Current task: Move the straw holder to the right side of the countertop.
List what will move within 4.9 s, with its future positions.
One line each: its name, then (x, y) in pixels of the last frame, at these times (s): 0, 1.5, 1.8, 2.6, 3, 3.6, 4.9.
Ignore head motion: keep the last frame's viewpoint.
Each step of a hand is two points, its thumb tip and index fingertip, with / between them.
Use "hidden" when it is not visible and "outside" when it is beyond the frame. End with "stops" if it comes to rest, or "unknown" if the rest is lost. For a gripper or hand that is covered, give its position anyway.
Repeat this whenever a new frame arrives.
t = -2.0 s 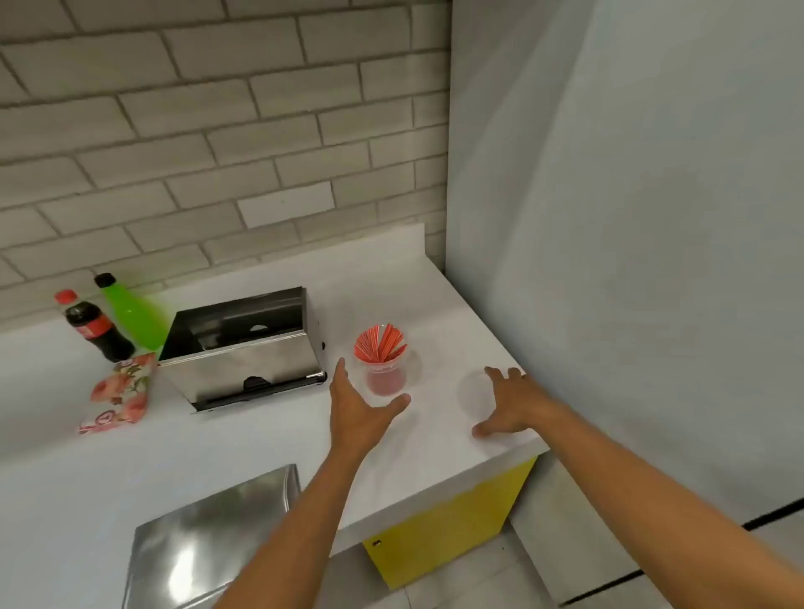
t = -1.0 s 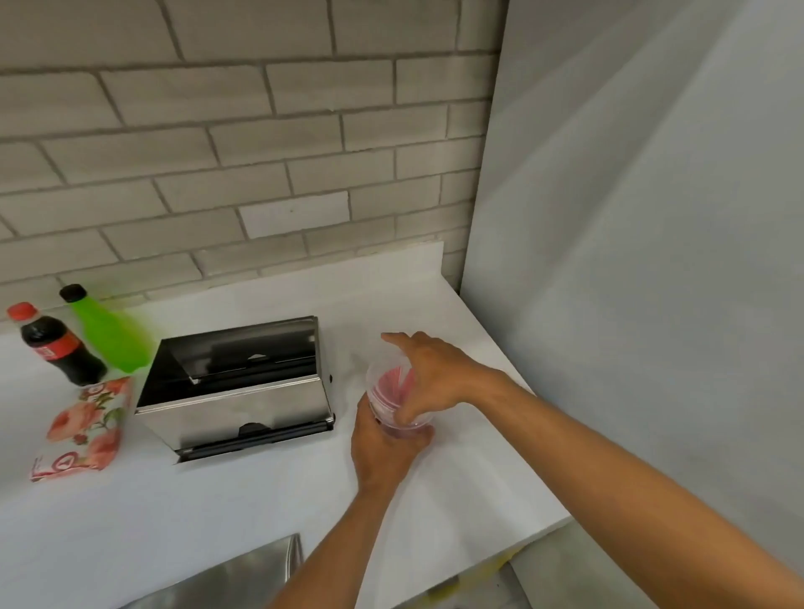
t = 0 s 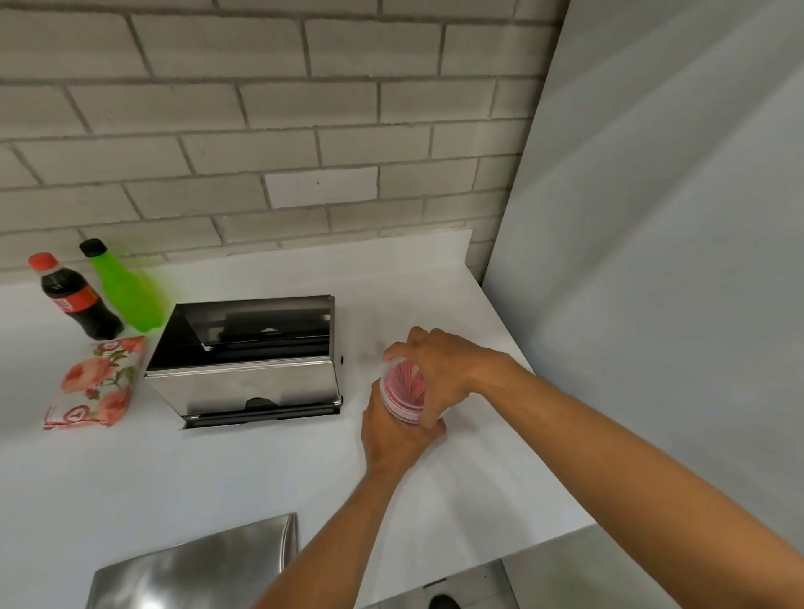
clear plastic cup of red straws: (406, 398) (398, 390) (404, 399) (405, 400) (401, 398) (398, 401) (385, 411)
clear round plastic lid: (407, 384) (399, 381) (406, 388) (408, 390) (403, 387) (399, 391) (384, 404)
left hand: (452, 423)/(400, 376) (445, 415)/(411, 383) (449, 410)/(404, 378) (447, 408)/(400, 377) (435, 409)/(404, 384) (434, 409)/(402, 386) (430, 416)/(390, 389)
right hand: (425, 426)/(386, 355) (378, 395)/(393, 351) (395, 420)/(383, 360) (393, 420)/(383, 358) (379, 411)/(393, 352) (380, 413)/(382, 370) (365, 428)/(364, 383)

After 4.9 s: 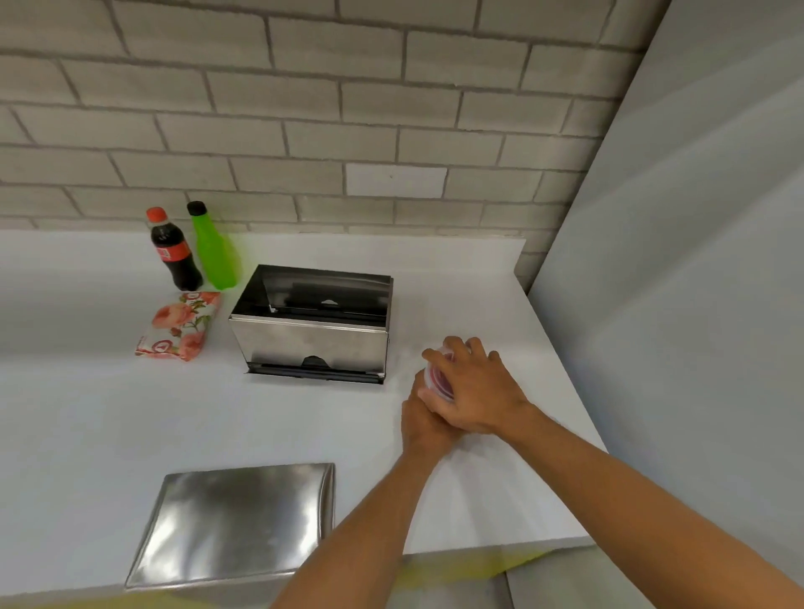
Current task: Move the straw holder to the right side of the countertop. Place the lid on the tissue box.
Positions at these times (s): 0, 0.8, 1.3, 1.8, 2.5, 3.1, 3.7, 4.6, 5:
clear plastic cup of red straws: (438, 384) (460, 393) stops
clear round plastic lid: (441, 375) (466, 372) stops
flat stainless steel lid: (239, 522) (266, 495) (268, 491) (288, 438) (316, 319) (330, 298) (337, 292) stops
left hand: (481, 397)/(445, 368) (199, 500)/(144, 479) (196, 500)/(164, 490) (192, 442)/(190, 419) (239, 312)/(233, 298) (268, 281)/(270, 291) (273, 267)/(274, 289) (277, 268)/(270, 275) (286, 260)/(272, 243)
right hand: (422, 391)/(425, 354) (315, 572)/(297, 447) (300, 578)/(291, 442) (315, 531)/(318, 397) (360, 374)/(377, 268) (361, 343)/(375, 258) (367, 331)/(378, 265) (367, 330)/(376, 262) (357, 330)/(372, 259)

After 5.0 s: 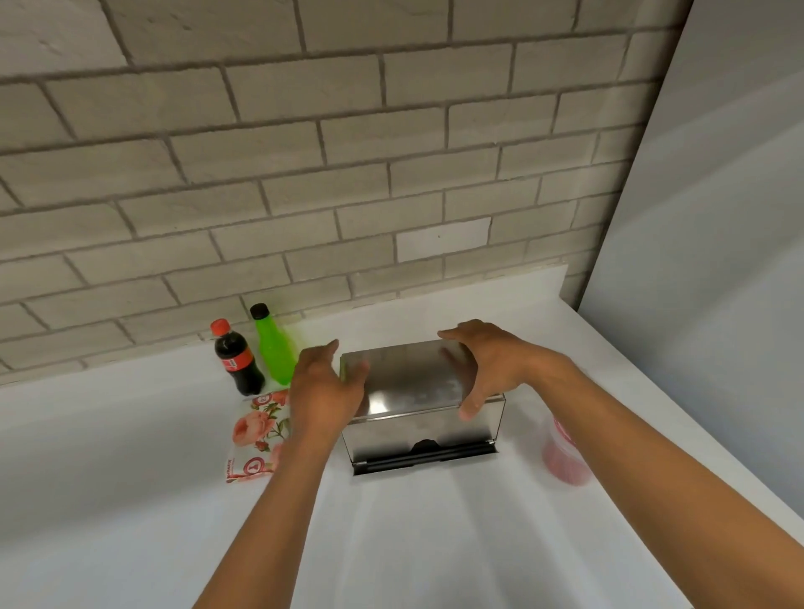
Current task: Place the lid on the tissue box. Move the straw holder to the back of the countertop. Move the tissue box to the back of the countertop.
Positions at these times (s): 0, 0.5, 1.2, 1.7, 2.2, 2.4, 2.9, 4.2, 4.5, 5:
clear plastic cup of red straws: (567, 453) (567, 453) (583, 441) (586, 398) (558, 340) (548, 325) (536, 311) stops
clear round plastic lid: (584, 429) (584, 429) (590, 425) (592, 384) (562, 327) (552, 313) (540, 299) stops
left hand: (362, 360)/(335, 344) (415, 390)/(400, 375) (640, 483)/(556, 394) (638, 411)/(568, 363) (594, 355)/(541, 314) (579, 339)/(532, 302) (563, 319)/(527, 290) (514, 317)/(437, 277) (468, 384)/(379, 320) (408, 440)/(361, 363)
right hand: (464, 416)/(442, 333) (472, 416)/(472, 351) (613, 430)/(608, 398) (607, 391)/(590, 367) (579, 329)/(565, 317) (567, 313)/(552, 304) (550, 301)/(539, 291) (524, 307)/(518, 280) (481, 354)/(474, 312) (462, 434)/(458, 341)

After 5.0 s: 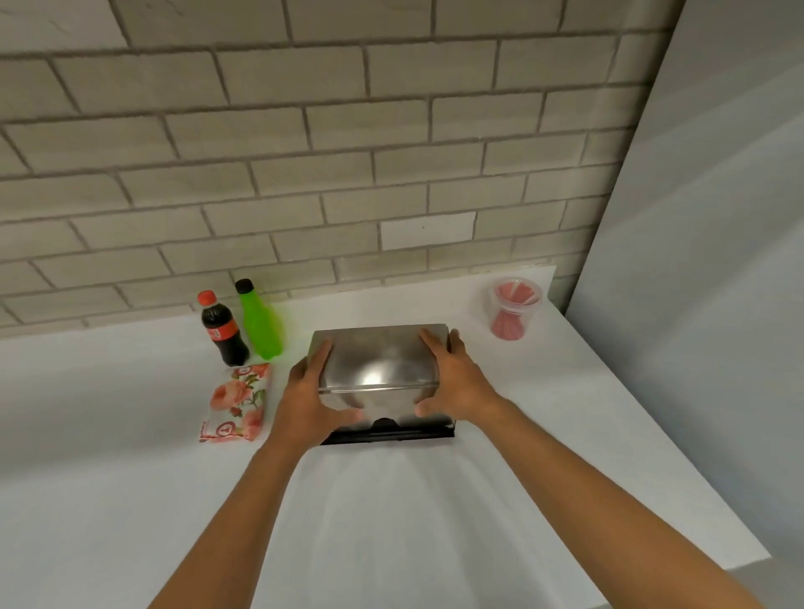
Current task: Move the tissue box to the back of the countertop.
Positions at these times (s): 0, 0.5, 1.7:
flat stainless steel lid: (379, 357) (391, 332) (405, 298)
stainless steel tissue box: (383, 397) (397, 369) (409, 331)
left hand: (364, 416)/(327, 340) (381, 380)/(346, 318) (396, 342)/(365, 287)
right hand: (417, 415)/(424, 327) (448, 383)/(431, 301) (453, 349)/(435, 274)

